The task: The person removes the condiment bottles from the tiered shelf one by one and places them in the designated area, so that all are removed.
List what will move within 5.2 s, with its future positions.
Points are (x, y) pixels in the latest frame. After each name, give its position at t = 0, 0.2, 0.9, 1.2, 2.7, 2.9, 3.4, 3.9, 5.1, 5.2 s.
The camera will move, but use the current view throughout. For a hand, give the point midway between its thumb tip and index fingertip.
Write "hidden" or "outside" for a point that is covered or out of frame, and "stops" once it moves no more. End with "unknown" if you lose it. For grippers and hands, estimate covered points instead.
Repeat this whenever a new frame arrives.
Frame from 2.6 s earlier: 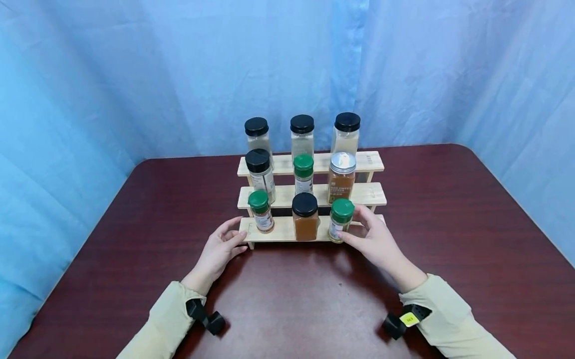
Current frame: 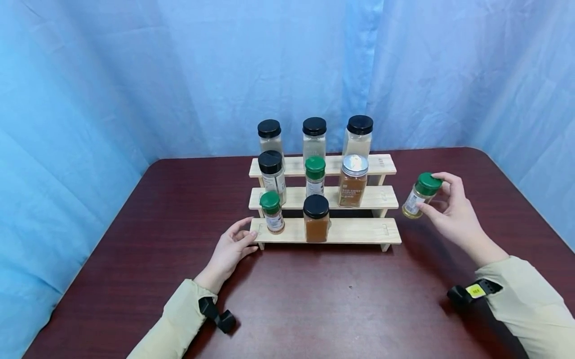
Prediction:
green-capped bottle of yellow spice: (420, 195) (421, 193) (411, 184) stops
right hand: (429, 189) (429, 185) (417, 176) (415, 175) (419, 171) (418, 170) (418, 179) (398, 199) (336, 211) (330, 210)

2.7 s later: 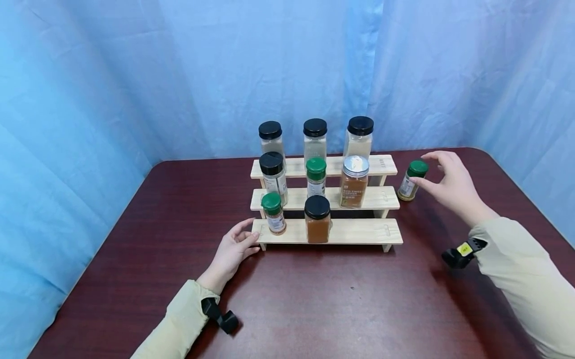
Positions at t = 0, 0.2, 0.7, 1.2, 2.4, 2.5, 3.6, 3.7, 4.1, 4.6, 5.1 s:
right hand: (420, 171) (419, 170) (419, 179) (399, 199) (337, 211) (331, 210) (318, 217) stops

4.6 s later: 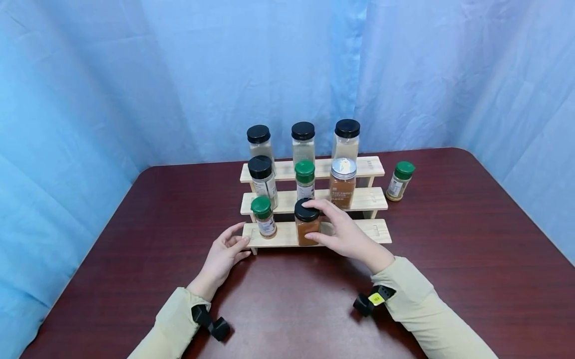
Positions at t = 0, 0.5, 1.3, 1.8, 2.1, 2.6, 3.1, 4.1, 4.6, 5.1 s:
black-capped square jar of brown spice: (308, 222) (308, 222) (308, 222) (309, 222) (308, 226) (330, 227) (362, 232) (420, 224) (436, 208) (436, 193)
right hand: (309, 219) (309, 219) (310, 219) (311, 220) (311, 222) (332, 225) (366, 230) (425, 223) (440, 204) (441, 189)

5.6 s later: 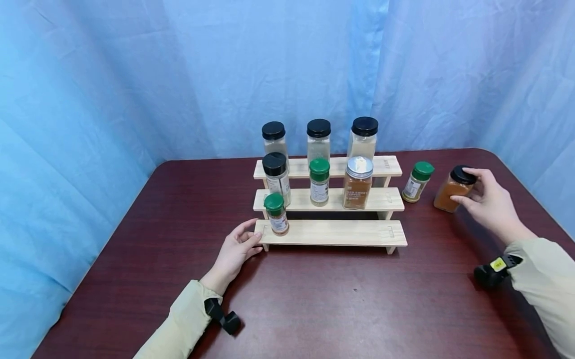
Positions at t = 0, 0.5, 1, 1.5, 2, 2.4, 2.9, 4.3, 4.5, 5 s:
right hand: (461, 183) (457, 181) (457, 178) (457, 177) (460, 168) (458, 167) (435, 184) (330, 225) (315, 226) (294, 225)

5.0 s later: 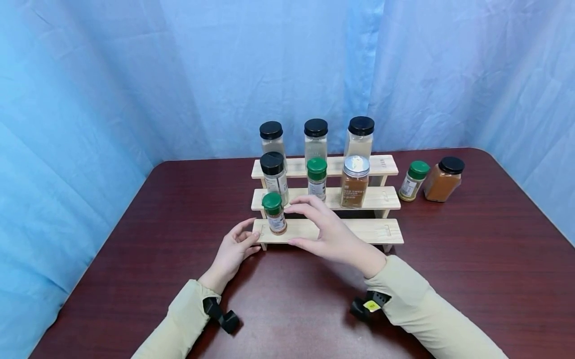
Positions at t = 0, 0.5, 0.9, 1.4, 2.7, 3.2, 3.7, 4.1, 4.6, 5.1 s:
green-capped bottle of red spice: (275, 213) (275, 213) (274, 214) (275, 215) (295, 230) (312, 235) (324, 232) (333, 232) (352, 234) (386, 231)
right hand: (292, 224) (281, 218) (278, 216) (278, 214) (299, 225) (315, 229) (329, 228) (338, 228) (357, 229) (389, 225)

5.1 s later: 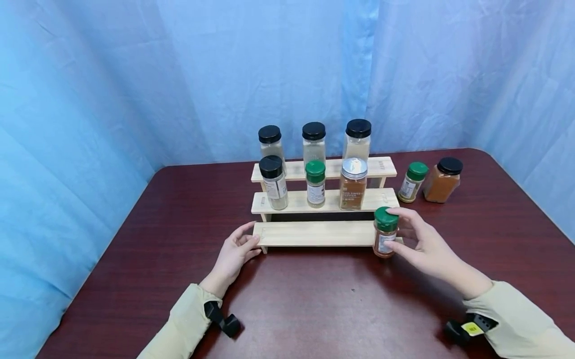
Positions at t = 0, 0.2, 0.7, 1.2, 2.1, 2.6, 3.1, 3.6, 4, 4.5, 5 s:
green-capped bottle of red spice: (385, 232) (397, 230) (430, 222) (458, 206) (476, 185) (474, 185) stops
right hand: (388, 226) (401, 223) (434, 214) (464, 197) (483, 178) (481, 177) (480, 174) (478, 175) (486, 171) (503, 165) (482, 173)

